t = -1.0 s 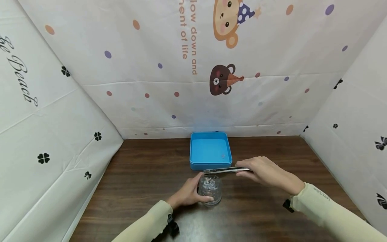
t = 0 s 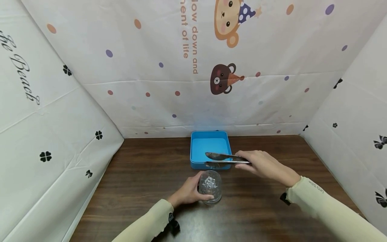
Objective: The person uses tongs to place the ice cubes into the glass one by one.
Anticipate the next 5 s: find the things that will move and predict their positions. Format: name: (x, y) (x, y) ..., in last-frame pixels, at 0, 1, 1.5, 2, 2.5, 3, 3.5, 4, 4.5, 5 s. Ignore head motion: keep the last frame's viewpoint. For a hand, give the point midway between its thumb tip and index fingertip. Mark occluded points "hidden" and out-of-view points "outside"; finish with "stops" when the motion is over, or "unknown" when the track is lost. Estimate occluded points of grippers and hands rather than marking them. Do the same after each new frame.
metal tongs: (232, 159) (235, 137) (232, 139) (228, 144) (227, 148) (229, 150) (229, 150) (229, 150) (230, 145) (230, 138)
clear ice cube: (224, 155) (224, 155) (224, 155) (224, 155) (223, 155) (223, 155) (223, 155) (223, 155) (221, 150) (215, 141)
right hand: (237, 163) (241, 139) (238, 141) (232, 145) (230, 151) (233, 152) (232, 151) (232, 152) (233, 146) (233, 140)

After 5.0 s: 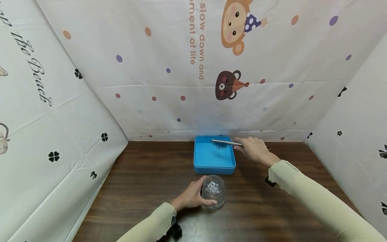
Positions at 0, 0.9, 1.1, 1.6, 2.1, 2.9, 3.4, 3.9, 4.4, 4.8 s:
metal tongs: (233, 144) (232, 143) (232, 144) (233, 159) (233, 169) (234, 172) (235, 168) (245, 154) (264, 148) (276, 148)
clear ice cube: (220, 146) (217, 145) (217, 146) (215, 163) (213, 174) hidden hidden hidden hidden hidden
right hand: (236, 145) (239, 148) (239, 149) (240, 165) (240, 176) (237, 177) (238, 171) (251, 160) (271, 152) (283, 153)

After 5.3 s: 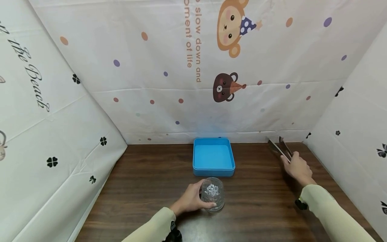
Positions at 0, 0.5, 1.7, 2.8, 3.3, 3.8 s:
clear textured glass: (212, 194) (213, 194) (207, 194) (168, 159) (168, 154) (169, 153)
left hand: (216, 193) (216, 194) (211, 193) (167, 159) (167, 153) (167, 152)
right hand: (293, 157) (294, 159) (292, 158) (283, 157) stops

